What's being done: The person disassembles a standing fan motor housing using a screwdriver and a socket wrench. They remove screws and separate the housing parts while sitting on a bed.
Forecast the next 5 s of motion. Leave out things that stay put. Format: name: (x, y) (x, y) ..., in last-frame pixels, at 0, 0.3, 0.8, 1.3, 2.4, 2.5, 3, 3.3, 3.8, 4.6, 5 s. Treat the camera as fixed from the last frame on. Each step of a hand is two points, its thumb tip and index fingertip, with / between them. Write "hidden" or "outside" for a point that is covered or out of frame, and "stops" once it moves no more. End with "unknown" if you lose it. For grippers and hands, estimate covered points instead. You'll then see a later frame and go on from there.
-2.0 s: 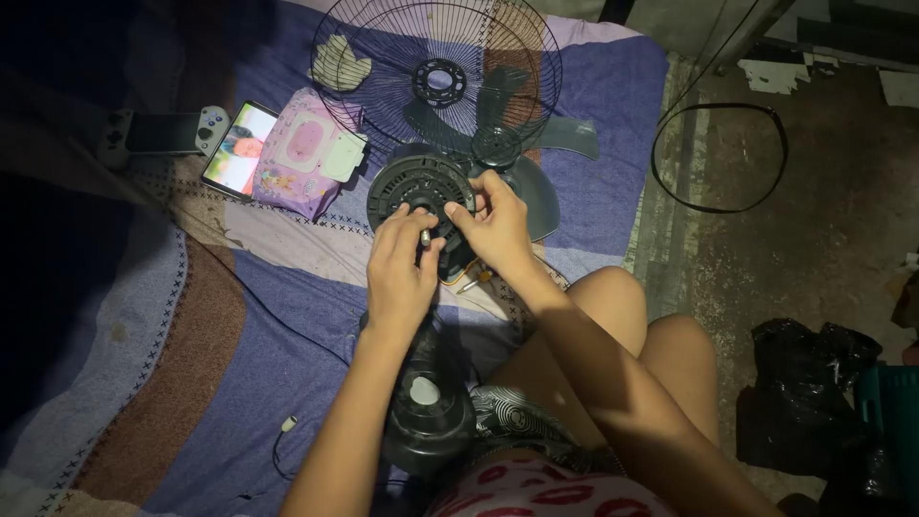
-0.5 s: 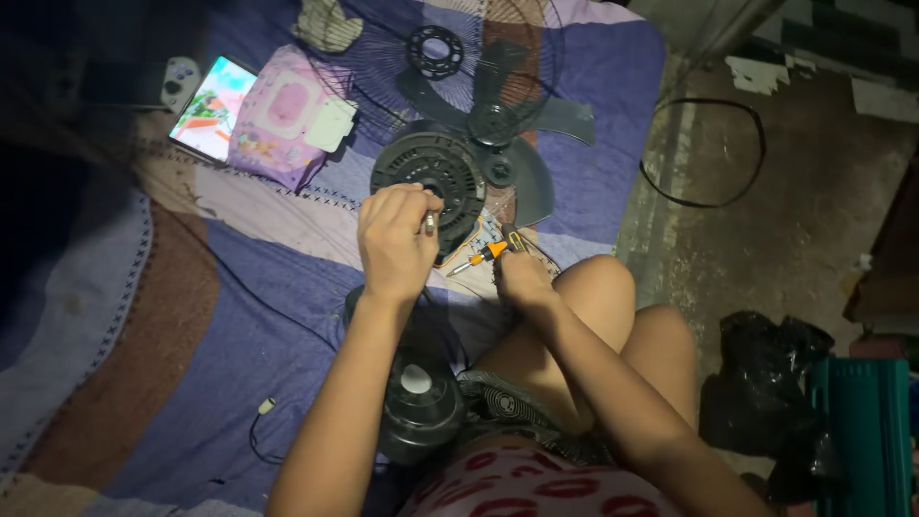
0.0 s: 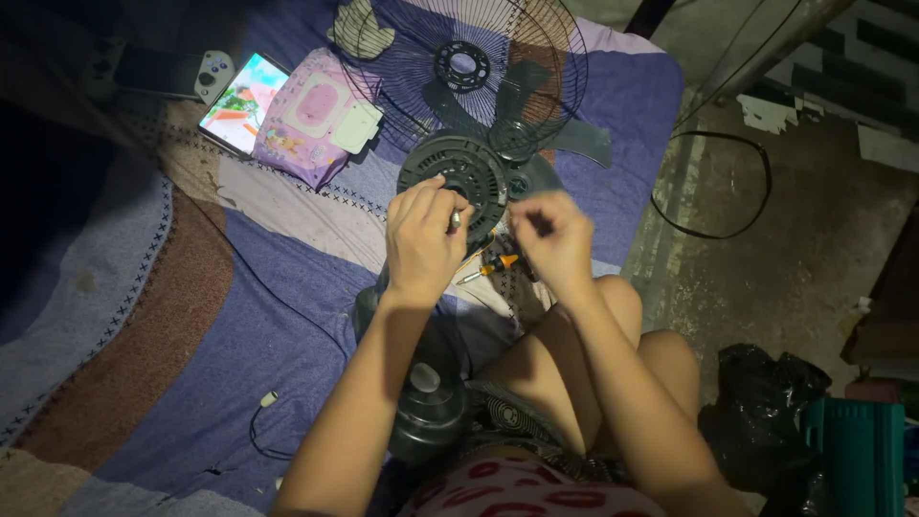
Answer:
left hand: (466, 212)/(460, 205) (459, 212)/(459, 199) (460, 213)/(461, 198) (465, 213)/(466, 198) (453, 213)/(452, 197) (455, 212)/(455, 198) (460, 216)/(460, 199) (465, 217)/(468, 198) (467, 211)/(469, 199) (470, 236)/(472, 221) (471, 239)/(471, 222)
right hand: (520, 221)/(519, 215) (485, 173)/(485, 155) (468, 176)/(470, 164) (484, 166)/(480, 153) (487, 293)/(483, 285) (461, 300)/(453, 287) (515, 222)/(513, 217) (490, 171)/(491, 161) (477, 174)/(478, 164) (488, 190)/(493, 183) (486, 190)/(492, 186)

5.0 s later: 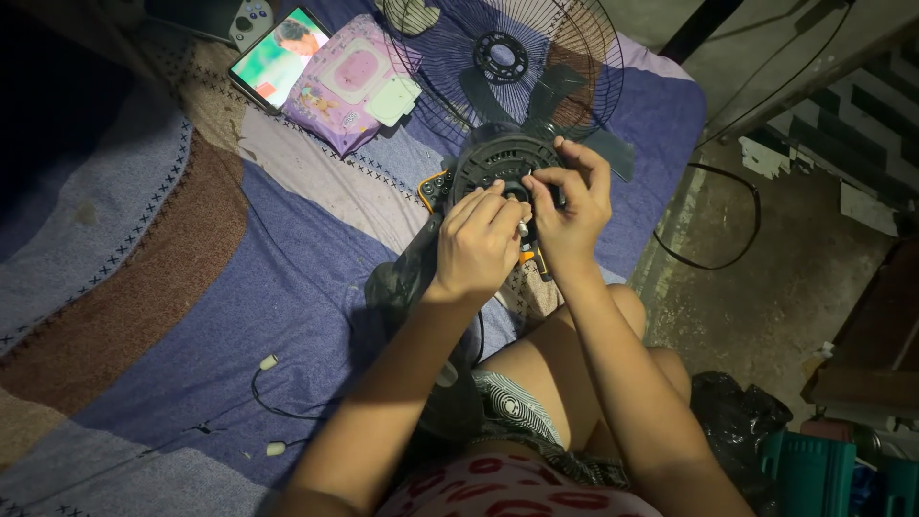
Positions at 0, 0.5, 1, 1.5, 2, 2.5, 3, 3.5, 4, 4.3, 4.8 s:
black fan body with motor housing: (505, 187) (504, 185) (506, 184) (483, 177) (464, 177) (469, 179) (478, 182) (473, 178) (468, 170) (476, 171) (481, 177)
orange and black T-handle screwdriver: (528, 257) (528, 257) (528, 257) (528, 257) (528, 257) (528, 257) (528, 257) (528, 257) (540, 279) (584, 255) (532, 233)
left hand: (515, 222)/(522, 205) (514, 216)/(516, 207) (518, 215)/(518, 206) (507, 208)/(499, 201) (483, 208)/(474, 204) (488, 208)/(475, 205) (492, 207)/(481, 204) (482, 201)/(469, 199) (482, 197)/(470, 193) (490, 194)/(481, 194) (494, 198)/(485, 198)
right hand: (530, 177)/(539, 173) (529, 171)/(540, 169) (528, 167)/(541, 164) (504, 160)/(515, 122) (480, 162)/(486, 115) (496, 181)/(504, 120) (524, 204)/(505, 173) (545, 266)/(550, 243) (553, 283)/(559, 259) (641, 263)/(620, 222) (564, 244)/(571, 222)

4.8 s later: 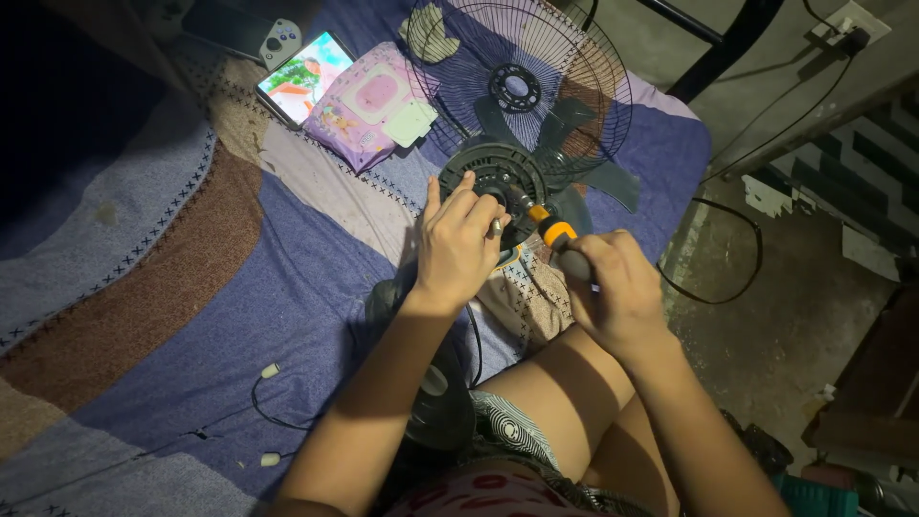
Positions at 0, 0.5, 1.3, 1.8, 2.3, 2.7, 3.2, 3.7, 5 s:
black fan body with motor housing: (491, 197) (493, 197) (494, 198) (494, 205) (484, 207) (486, 208) (488, 211) (485, 214) (489, 220)
orange and black T-handle screwdriver: hidden hidden hidden hidden hidden hidden (610, 257) (596, 249) (598, 281)
left hand: (503, 217)/(494, 217) (505, 217)/(498, 218) (504, 220)/(498, 218) (495, 233)/(507, 221) (507, 247)/(497, 228) (507, 243)/(505, 217) (517, 246)/(513, 206) (511, 247)/(501, 201) (518, 252)/(510, 222)
right hand: (570, 263)/(578, 242) (550, 250)/(560, 234) (558, 246)/(569, 226) (546, 253)/(544, 212) (520, 292)/(534, 220) (516, 270)/(553, 273) (543, 295)/(538, 261) (502, 316)/(496, 254) (497, 318)/(513, 248)

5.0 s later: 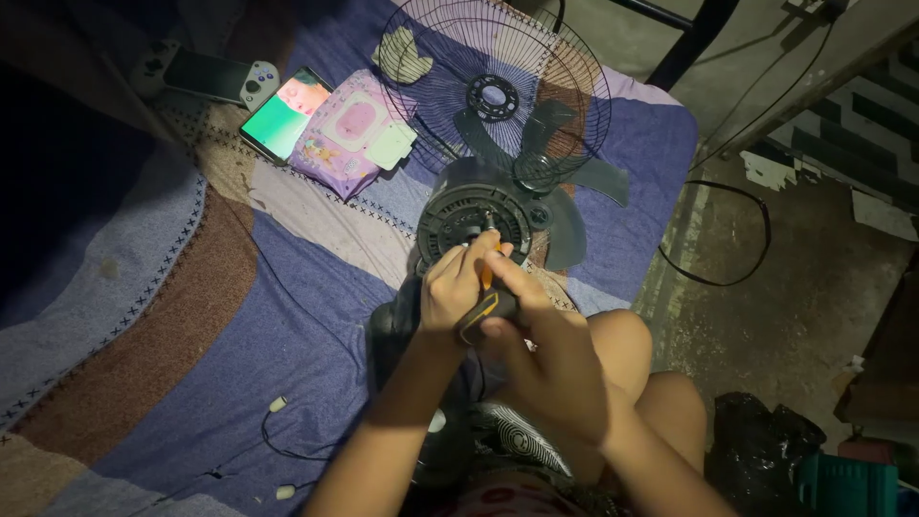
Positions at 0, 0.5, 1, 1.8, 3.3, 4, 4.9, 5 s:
black fan body with motor housing: (472, 233) (474, 236) (475, 236) (481, 233) (490, 243) (403, 219) (415, 227) (416, 228)
orange and black T-handle screwdriver: (488, 290) (504, 272) (498, 278) (483, 284) (508, 277) (599, 254) (510, 342) (510, 342)
left hand: (505, 261)/(492, 233) (505, 270)/(491, 232) (502, 273)/(490, 234) (511, 274)/(491, 236) (512, 278)/(500, 240) (401, 232)/(407, 226) (413, 258)/(411, 248) (416, 254)/(413, 245)
right hand: (486, 328)/(494, 259) (485, 325)/(524, 320) (467, 332)/(519, 252) (514, 344)/(469, 307) (455, 313)/(526, 297) (653, 242)/(632, 234) (495, 302)/(488, 294) (491, 301)/(486, 299)

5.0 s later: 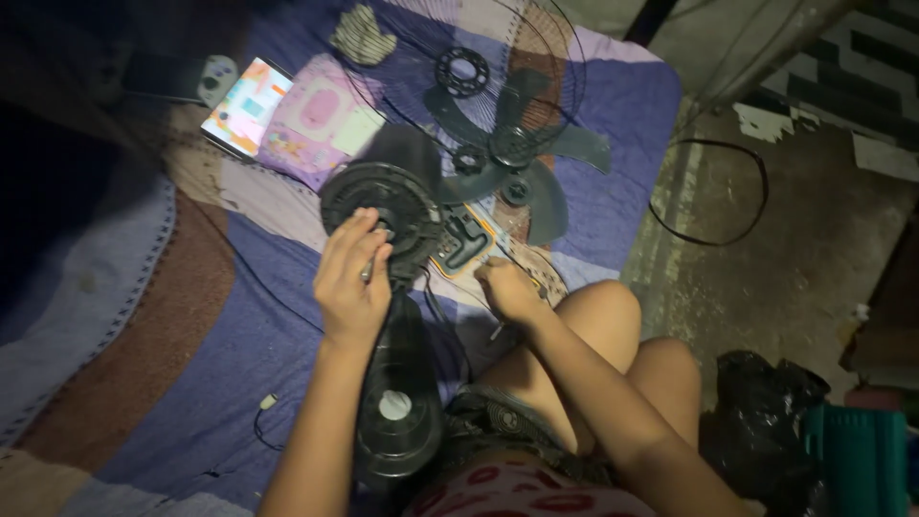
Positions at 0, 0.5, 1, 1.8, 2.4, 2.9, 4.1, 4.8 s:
black fan body with motor housing: (382, 215) (397, 209) (399, 199) (381, 245) (352, 210) (371, 234) (401, 219) (390, 223)
pink wet wipes pack: (319, 119) (319, 119) (319, 119) (319, 119) (319, 119) (319, 119) (242, 273) (189, 358)
small metal screw: hidden (450, 236) (439, 206) (427, 196) (417, 188) hidden hidden hidden
left hand: (386, 242)/(381, 233) (412, 234)/(406, 229) (413, 232)/(408, 218) (401, 222)/(407, 176) (373, 188)/(336, 148) (375, 218)/(357, 176) (195, 315)/(191, 317) (398, 184)/(398, 153)
right hand: (484, 283)/(479, 281) (464, 238)/(469, 226) (443, 212)/(449, 205) (453, 191)/(458, 178) (434, 196)/(434, 183) (414, 169)/(413, 170) (444, 155)/(442, 162) (445, 228)/(449, 223)

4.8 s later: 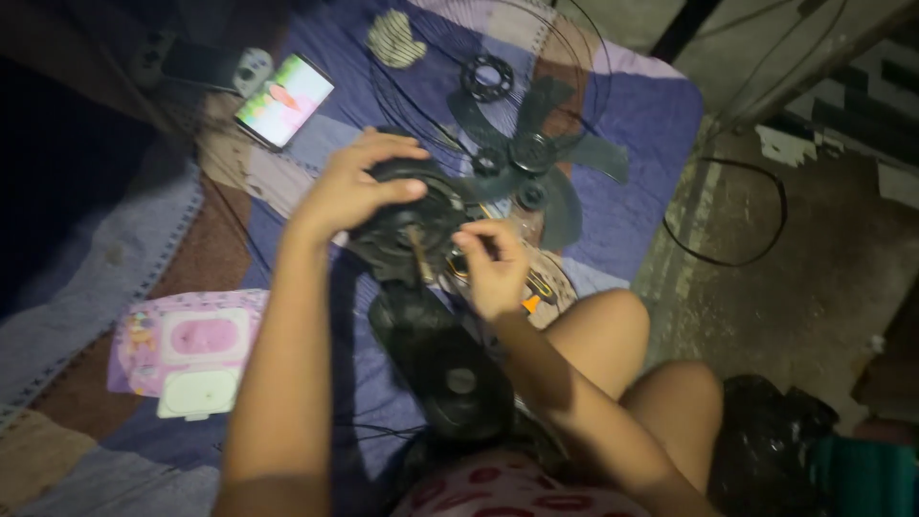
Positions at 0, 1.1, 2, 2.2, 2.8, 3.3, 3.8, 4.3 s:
right hand: (461, 236)/(467, 231) (437, 218)/(444, 209) (451, 215)/(463, 209) (450, 214)/(462, 208) (450, 218)/(454, 215) (454, 212)/(461, 209) (450, 220)/(452, 215) (455, 215)/(459, 211)

